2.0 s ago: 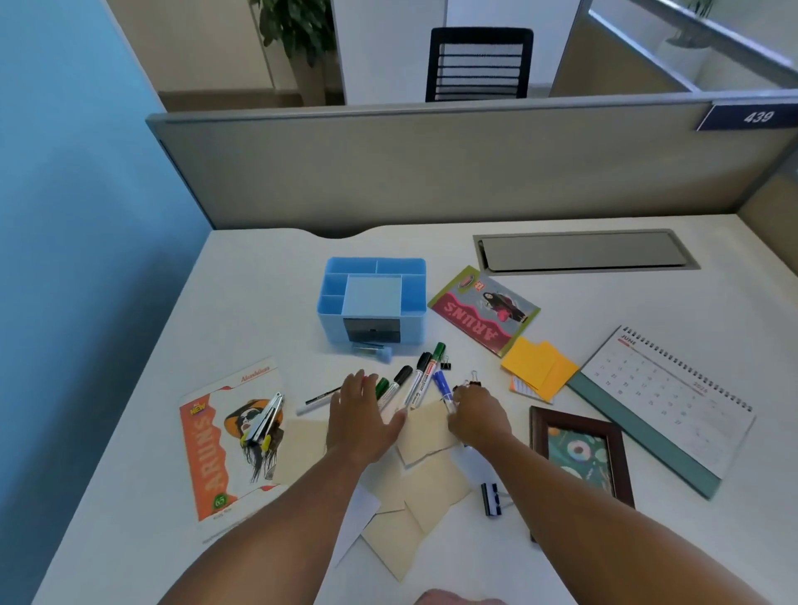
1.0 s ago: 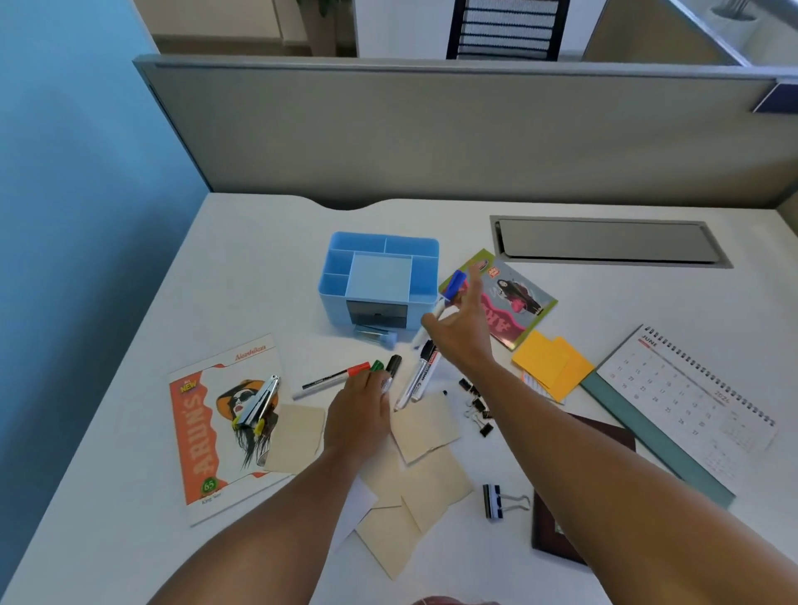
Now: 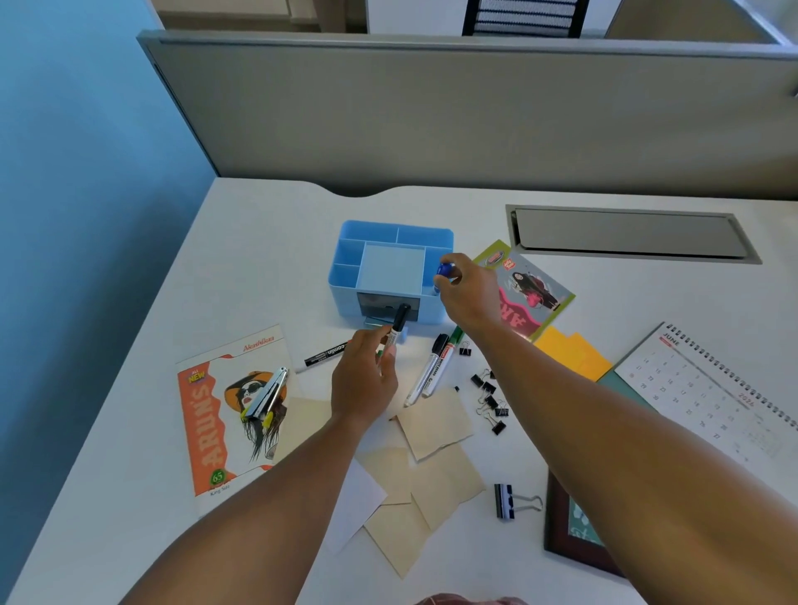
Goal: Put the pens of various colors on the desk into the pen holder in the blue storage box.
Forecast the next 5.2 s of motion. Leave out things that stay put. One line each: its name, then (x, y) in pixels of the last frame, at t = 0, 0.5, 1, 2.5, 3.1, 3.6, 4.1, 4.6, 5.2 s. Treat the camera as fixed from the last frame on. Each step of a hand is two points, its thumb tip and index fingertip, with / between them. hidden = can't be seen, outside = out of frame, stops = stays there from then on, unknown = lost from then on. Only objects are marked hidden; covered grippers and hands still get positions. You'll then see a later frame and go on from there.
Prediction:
blue-capped marker: (444, 272) (447, 280) (449, 289) stops
black-capped marker: (394, 331) (414, 301) (430, 272) (439, 285) stops
green-capped marker: (380, 349) hidden hidden (393, 317) (435, 233) (433, 261) (435, 268) (433, 271) (427, 288)
green-capped marker: (443, 361) (443, 361) (443, 361) (443, 361) (443, 361) (437, 362) (455, 347) (518, 268) (460, 248)
left hand: (389, 344)/(387, 328) (411, 312)/(404, 294) (421, 292)/(416, 273) (394, 301)/(385, 283) (434, 231)/(428, 217) (434, 263)/(431, 248) (431, 275)/(436, 258) (427, 277)/(434, 258) (365, 272)/(377, 258)
right hand: (441, 275)/(441, 260) (428, 265)/(434, 269) (446, 249)/(453, 245) (466, 331)/(469, 328) (446, 343)/(447, 337) (443, 346)/(449, 334) (444, 334)/(457, 334) (509, 259)/(510, 267) (467, 234)/(478, 215)

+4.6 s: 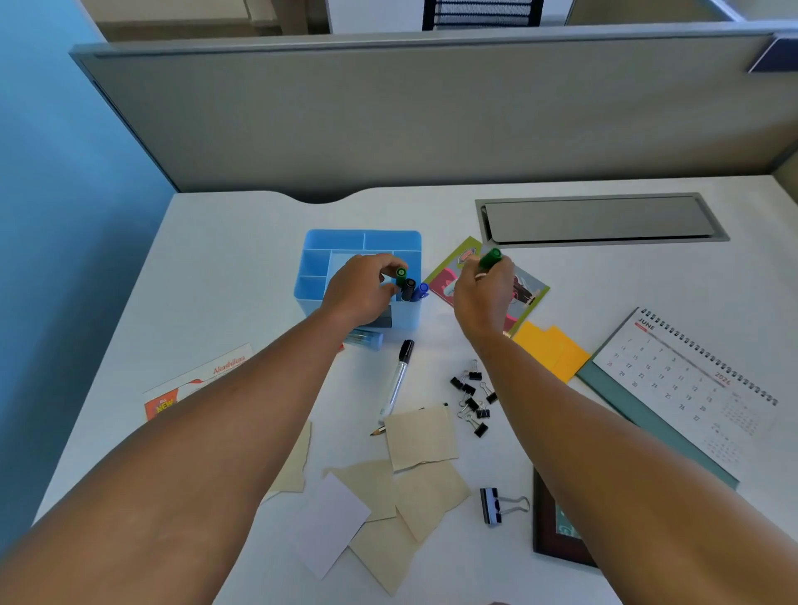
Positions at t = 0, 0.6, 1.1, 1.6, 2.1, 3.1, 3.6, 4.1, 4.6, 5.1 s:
green-capped marker: (400, 277) (396, 293) stops
green-capped marker: (484, 268) (423, 252) (422, 268) (421, 278) (421, 278) (421, 278) (421, 278) (421, 278) hidden hidden
red-capped marker: (326, 351) (326, 351) (326, 351) (305, 360) (314, 353) (389, 253) (401, 265) (397, 279) stops
black-capped marker: (398, 377) (398, 377) (398, 377) (398, 377) (393, 381) (412, 363) (450, 317) (461, 225) (410, 257) (410, 268)
left hand: (396, 283)/(401, 262) (330, 283)/(341, 267) (308, 351)/(300, 341) (310, 361)/(309, 347) (328, 355)/(323, 342) (393, 249)/(387, 241) (402, 255)/(396, 249) (385, 258)/(388, 254) (404, 290)/(387, 269) (410, 299)/(397, 271)
right hand: (476, 258)/(478, 266) (430, 237)/(441, 216) (426, 267)/(421, 259) (450, 255)/(445, 282) (410, 351)/(416, 360) (414, 341)/(424, 321) (452, 300)/(459, 287) (468, 212)/(489, 184) (423, 242)/(422, 231) (415, 260)/(413, 257)

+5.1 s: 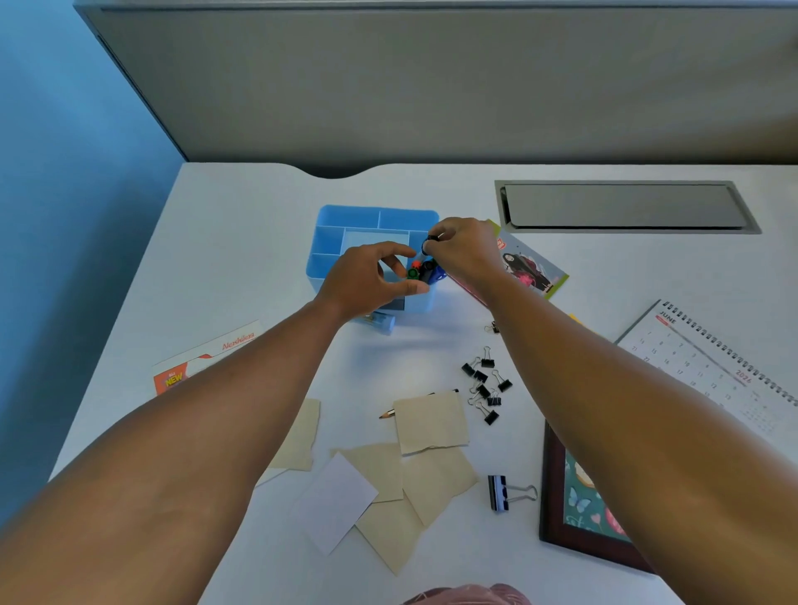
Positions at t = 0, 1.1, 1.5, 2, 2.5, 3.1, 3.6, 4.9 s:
blue-capped marker: (438, 273) (437, 243) (433, 251) stops
black-capped marker: (425, 271) (426, 247) (424, 247) (423, 251) stops
green-capped marker: (413, 273) (415, 240) (413, 244) (421, 234) (421, 236) (418, 241) (426, 233) (426, 233)
red-capped marker: (416, 264) (425, 226) (416, 222) (416, 225) (414, 229) (420, 220) stops
black-capped marker: (429, 250) (435, 221) (435, 221) (429, 218) (429, 218) (432, 219) (439, 218) (439, 218)
left hand: (427, 282)/(414, 253) (419, 241)/(408, 224) (416, 238)/(406, 223) (411, 240)/(409, 232) (431, 256)/(408, 219) (423, 245)/(415, 233) (413, 247)/(411, 217) (419, 385)/(418, 368)
right hand: (433, 242)/(431, 238) (437, 248)/(447, 224) (443, 240)/(448, 236) (444, 237)/(444, 237) (435, 236)/(445, 218) (446, 230)/(451, 218) (457, 236)/(450, 222) (473, 358)/(474, 364)

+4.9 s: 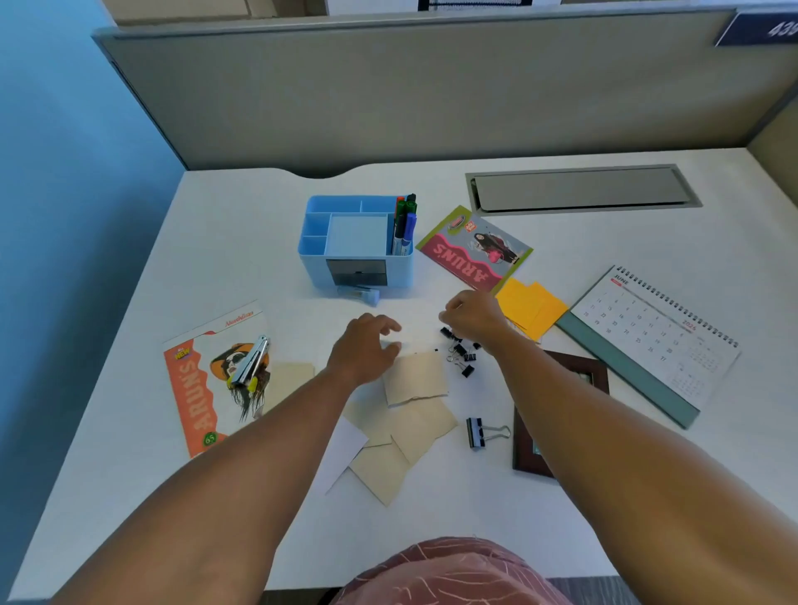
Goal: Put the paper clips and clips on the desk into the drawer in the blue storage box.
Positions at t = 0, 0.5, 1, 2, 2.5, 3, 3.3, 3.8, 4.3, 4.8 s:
small blue glue bottle: (359, 294) (359, 294) (359, 294) (359, 294) (357, 295) (352, 307) (328, 305) (301, 202) (319, 221) (319, 230)
left hand: (400, 342)/(399, 329) (403, 379)/(374, 345) (347, 386)/(331, 373) (329, 326)/(317, 300) (346, 302)/(335, 285) (326, 292)/(329, 294) (308, 282)/(306, 297) (276, 248)/(282, 253) (286, 248)/(289, 243) (286, 261)/(290, 256)
right hand: (447, 315)/(448, 320) (437, 376)/(441, 358) (421, 376)/(425, 355) (360, 312)/(382, 291) (365, 312)/(377, 289) (362, 316)/(366, 306) (326, 313)/(336, 304) (302, 203)/(314, 191) (316, 217)/(320, 213) (326, 227)/(322, 220)

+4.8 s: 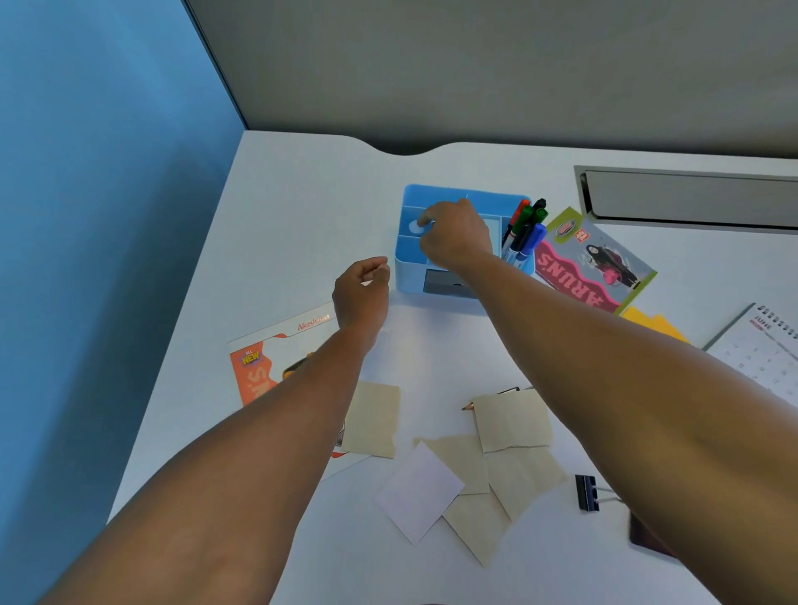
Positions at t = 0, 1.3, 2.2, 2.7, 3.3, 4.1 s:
short dark pencil: hidden (499, 395) (477, 387) (449, 349) (413, 242) (406, 220)
short brown pencil: (469, 407) (513, 393) (493, 393) (495, 361) (469, 261) (431, 211)
left hand: (379, 266)/(381, 258) (485, 399)/(480, 382) (463, 381)/(464, 379) (447, 347)/(445, 338) (401, 217)/(403, 207) (409, 192)/(404, 186)
right hand: (429, 229)/(422, 217) (525, 395)/(526, 370) (520, 387)/(508, 378) (510, 375)/(500, 367) (467, 256)/(477, 219) (436, 195)/(440, 182)

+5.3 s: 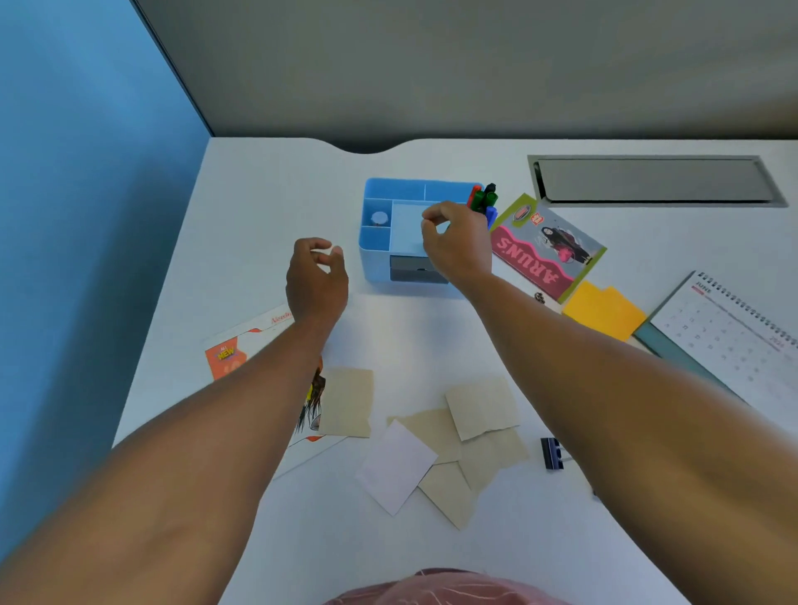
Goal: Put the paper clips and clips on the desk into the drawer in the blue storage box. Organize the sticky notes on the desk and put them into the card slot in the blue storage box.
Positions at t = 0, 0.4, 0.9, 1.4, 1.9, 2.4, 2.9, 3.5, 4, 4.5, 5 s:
beige sticky notes: (483, 408) (483, 408) (482, 410) (422, 371) (423, 372) (440, 358) (448, 348) (475, 402) (494, 416) (480, 362) (473, 332)
beige sticky note: (431, 434) (431, 434) (431, 434) (431, 434) (431, 434) (431, 434) (431, 434) (439, 433) (453, 418) (426, 393) (404, 370)
beige sticky note: (449, 492) (449, 492) (449, 492) (449, 492) (449, 492) (449, 492) (449, 492) (449, 492) (449, 492) (454, 438) (459, 414)
white sticky note: (397, 467) (397, 467) (397, 467) (397, 467) (397, 467) (397, 467) (397, 467) (397, 467) (397, 467) (400, 453) (399, 444)
small black binder clip: hidden hidden hidden (497, 422) (497, 405) (497, 405) (497, 405) (497, 405) (497, 405) hidden hidden
left hand: (334, 245)/(326, 246) (448, 355)/(421, 335) (473, 422)/(469, 381) (411, 365)/(404, 361) (400, 358)/(403, 353) (418, 352)/(415, 353) (414, 344)/(415, 351) (438, 446)/(434, 394) (459, 456)/(458, 393) (442, 406)/(421, 366) (402, 338)/(400, 341)
right hand: (432, 219)/(426, 217) (463, 319)/(465, 319) (497, 381)/(505, 391) (482, 402)/(487, 375) (492, 390)/(497, 382) (458, 359)/(481, 350) (468, 340)/(475, 331) (477, 388)/(478, 369) (491, 414)/(507, 396) (481, 372)/(482, 351) (478, 335)/(482, 320)

